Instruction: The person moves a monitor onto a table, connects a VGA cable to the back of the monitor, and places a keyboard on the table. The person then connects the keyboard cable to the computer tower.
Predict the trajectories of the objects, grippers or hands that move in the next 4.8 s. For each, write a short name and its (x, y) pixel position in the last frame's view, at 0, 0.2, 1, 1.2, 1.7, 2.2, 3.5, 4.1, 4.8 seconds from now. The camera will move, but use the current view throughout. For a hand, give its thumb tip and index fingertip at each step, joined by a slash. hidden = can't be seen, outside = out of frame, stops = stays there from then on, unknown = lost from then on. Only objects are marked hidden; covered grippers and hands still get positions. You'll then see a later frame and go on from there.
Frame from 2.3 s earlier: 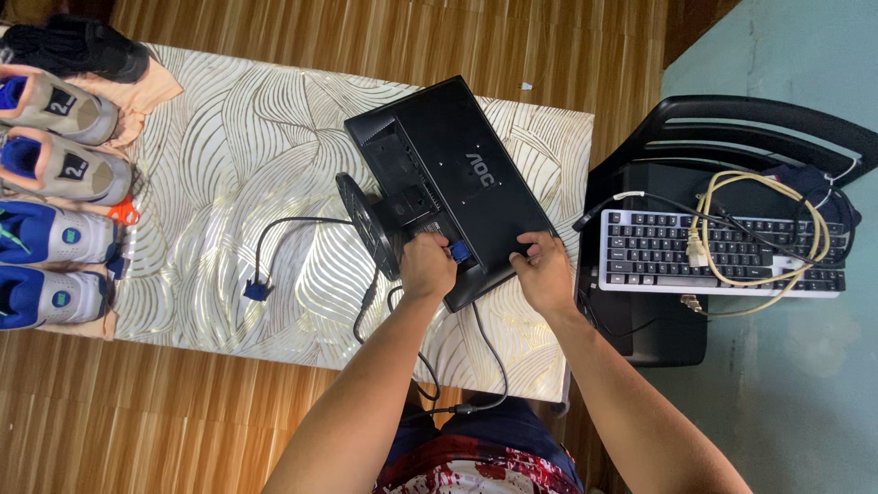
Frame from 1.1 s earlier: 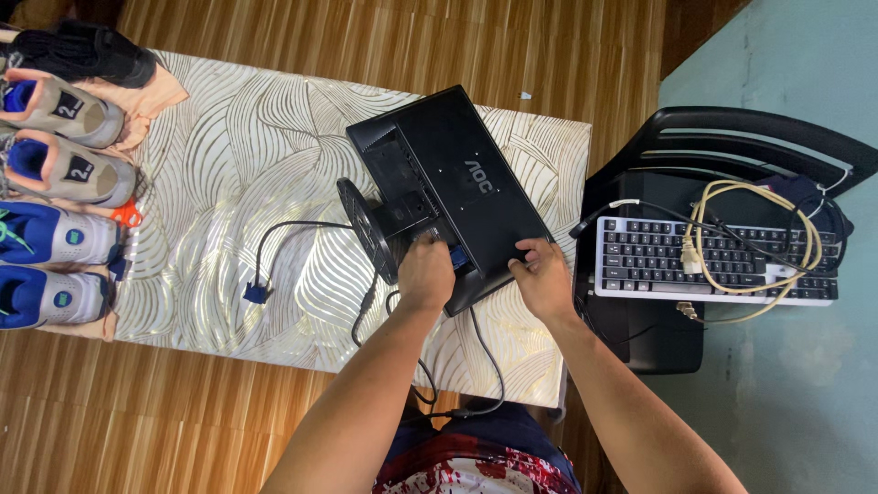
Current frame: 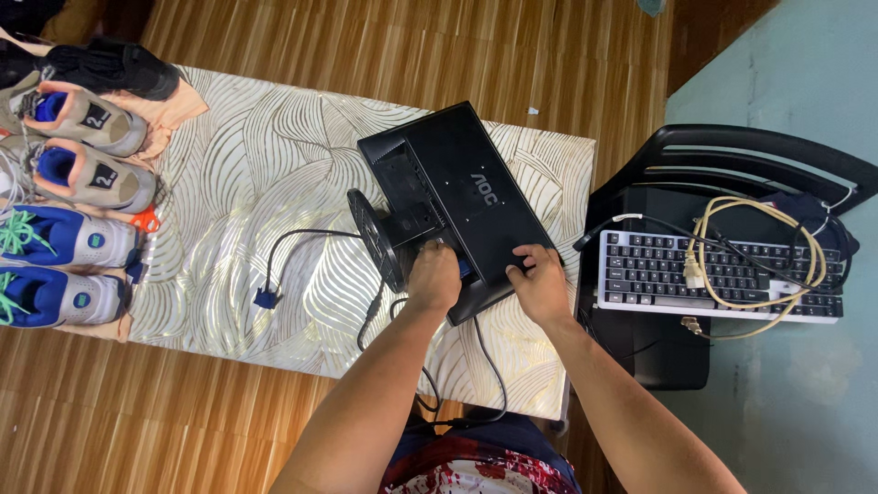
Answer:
left hand: (451, 276)/(444, 255) (453, 275)/(449, 266) (453, 277)/(447, 280) (452, 280)/(447, 279) (454, 280)/(451, 291) (448, 270)/(460, 274) stops

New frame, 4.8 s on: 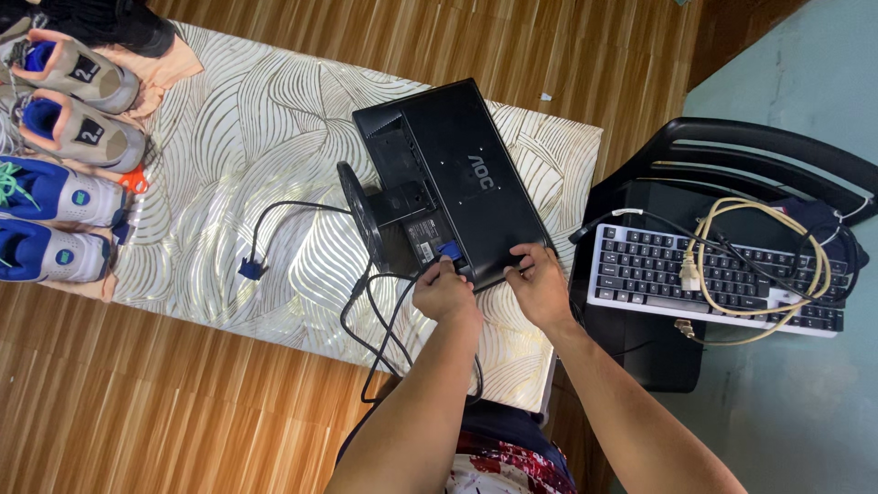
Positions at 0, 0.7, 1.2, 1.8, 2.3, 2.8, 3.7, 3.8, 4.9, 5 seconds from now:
black VGA cable with blue plugs: (365, 295) (364, 295) (364, 295) (363, 295) (384, 323) stops
left hand: (445, 257)/(448, 263) (444, 264)/(449, 262) (434, 269)/(446, 262) (446, 259)/(445, 265) (400, 148)/(401, 154) (393, 123)/(388, 136) (387, 132)/(370, 127) (388, 132)/(369, 125) (379, 139)/(369, 128) (379, 138)/(368, 128)
right hand: (507, 271)/(516, 252) (506, 272)/(515, 253) (505, 273)/(514, 254) (502, 276)/(513, 256) (519, 267)/(552, 259) (525, 193)/(550, 190) (507, 147)/(528, 173) (507, 150)/(528, 175) (510, 160)/(516, 178) (510, 163)/(521, 179)

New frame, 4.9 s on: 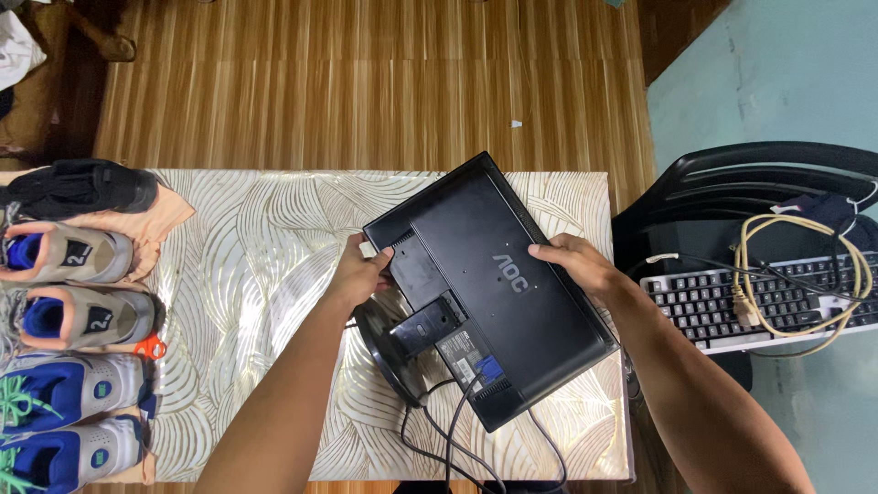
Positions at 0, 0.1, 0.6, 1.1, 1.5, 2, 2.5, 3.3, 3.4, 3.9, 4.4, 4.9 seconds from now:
black AOC monitor: (486, 291) (487, 292) (484, 311) (467, 334) (434, 351) (410, 366) (401, 363) (408, 307) (426, 288) (489, 236) (488, 234) (496, 232)
left hand: (389, 251)/(372, 239) (389, 251)/(371, 239) (520, 341)/(468, 289) (594, 410)/(487, 324) (543, 439)/(436, 346) (493, 463)/(381, 377) (454, 489)/(352, 401) (362, 392)/(377, 279) (372, 355)/(402, 248) (433, 258)/(498, 190) (425, 245)/(493, 184) (447, 266)/(471, 174)
right hand: (534, 248)/(538, 257) (535, 252)/(543, 257) (524, 278)/(548, 267) (501, 309)/(535, 288) (460, 345)/(507, 251) (472, 309)/(374, 273) (435, 303)/(374, 293) (493, 285)/(470, 214) (515, 272)/(498, 199) (574, 252)/(589, 183) (561, 245)/(577, 178) (586, 250)/(605, 145)

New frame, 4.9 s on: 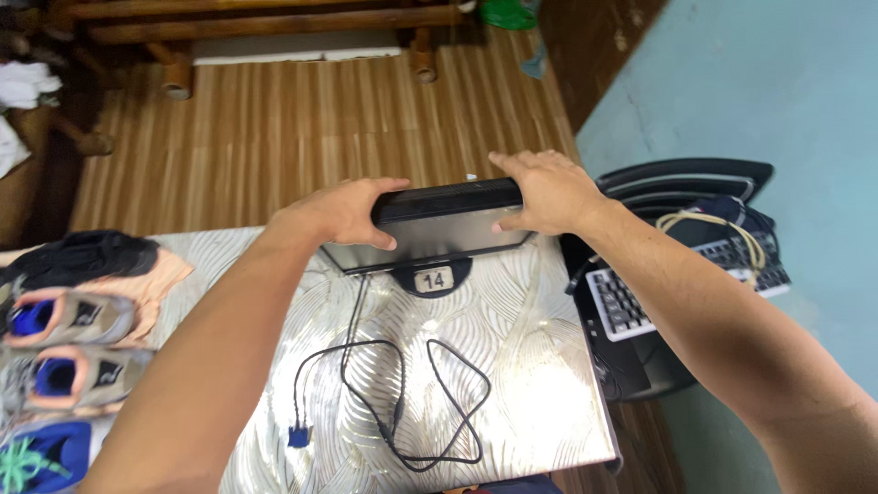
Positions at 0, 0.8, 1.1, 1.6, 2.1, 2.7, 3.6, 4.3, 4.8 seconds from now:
black VGA cable with blue plugs: (398, 405) (398, 405) (398, 405) (349, 414) (258, 359) (239, 321) (235, 309) stops
bundle of beige and black cables: (713, 244) (713, 244) (713, 244) (713, 244) (713, 244) (713, 244) (713, 244) (713, 244) (684, 252)
left hand: (389, 249)/(404, 180) (514, 378)/(503, 325) (451, 377)/(399, 331) (341, 433)/(320, 420) (257, 370)/(252, 361) (216, 322)/(216, 312) (506, 353)/(503, 330) (644, 280)/(643, 252) (639, 249)/(630, 248)
right hand: (497, 229)/(499, 151) (603, 358)/(599, 356) (479, 384)/(491, 361) (396, 406)/(412, 375) (320, 367)/(339, 347) (307, 337)/(321, 321) (634, 364)/(631, 360) (721, 277)/(742, 277) (694, 249)/(732, 273)

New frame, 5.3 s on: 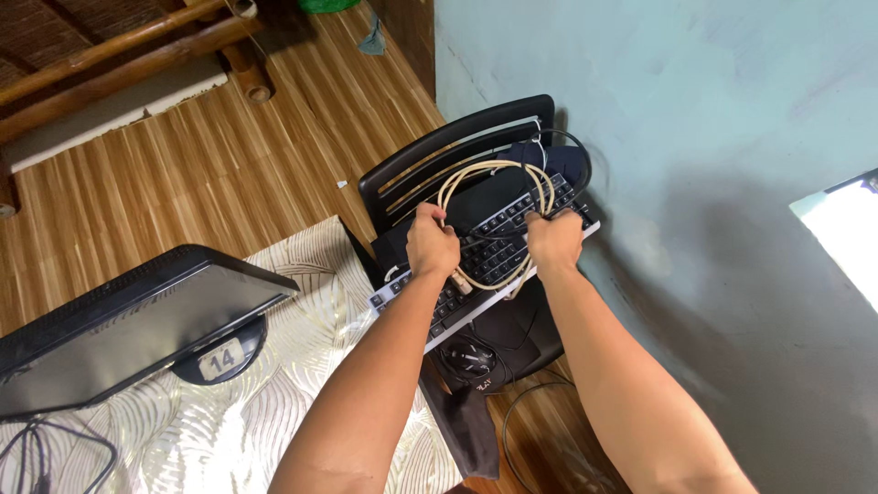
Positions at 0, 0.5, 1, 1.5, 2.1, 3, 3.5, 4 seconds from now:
bundle of beige and black cables: (501, 220) (456, 225) (397, 289) (340, 334) (330, 329) (332, 338) stops
black and white keyboard: (486, 263) (486, 263) (486, 263) (486, 263) (486, 263) (489, 273) (500, 296) (488, 388)
left hand: (448, 228)/(440, 216) (400, 241)/(387, 218) (343, 307)/(330, 287) (304, 370)/(298, 355) (288, 365)/(265, 354) (400, 326)/(360, 317) (371, 337)/(389, 326) (326, 419)/(344, 404)
right hand: (529, 215)/(543, 217) (490, 215)/(498, 233) (425, 277)/(429, 292) (347, 305)/(361, 322) (364, 334)/(365, 330) (525, 270)/(527, 273) (534, 307)/(540, 301) (665, 381)/(587, 340)

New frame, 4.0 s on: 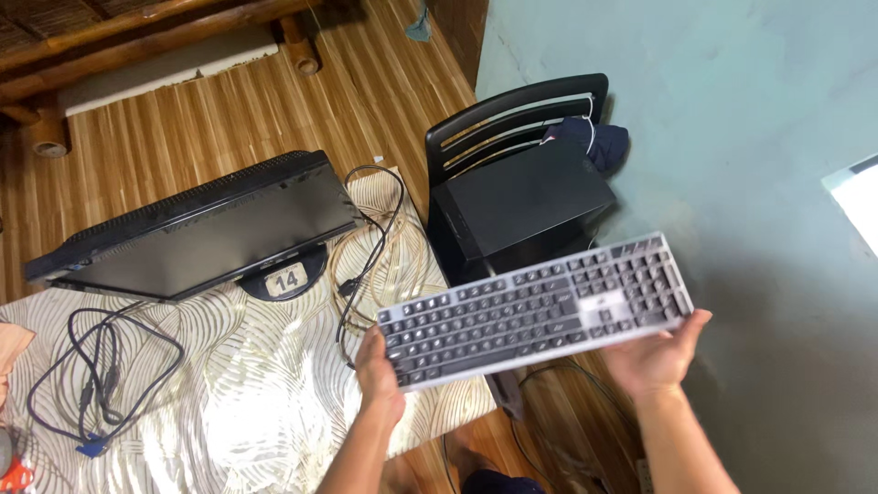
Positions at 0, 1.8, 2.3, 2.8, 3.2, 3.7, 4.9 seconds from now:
black and white keyboard: (535, 312) (322, 461) (309, 454) (316, 446) (313, 436) stops
thin black keyboard cable: hidden hidden hidden (387, 160) (367, 281) (369, 310) (385, 295)
left hand: (373, 335)/(389, 326) outside/(191, 489) outside/(183, 493) (186, 484)/(207, 468) (212, 460)/(208, 460) (206, 466)/(201, 461) (228, 462)/(206, 461)

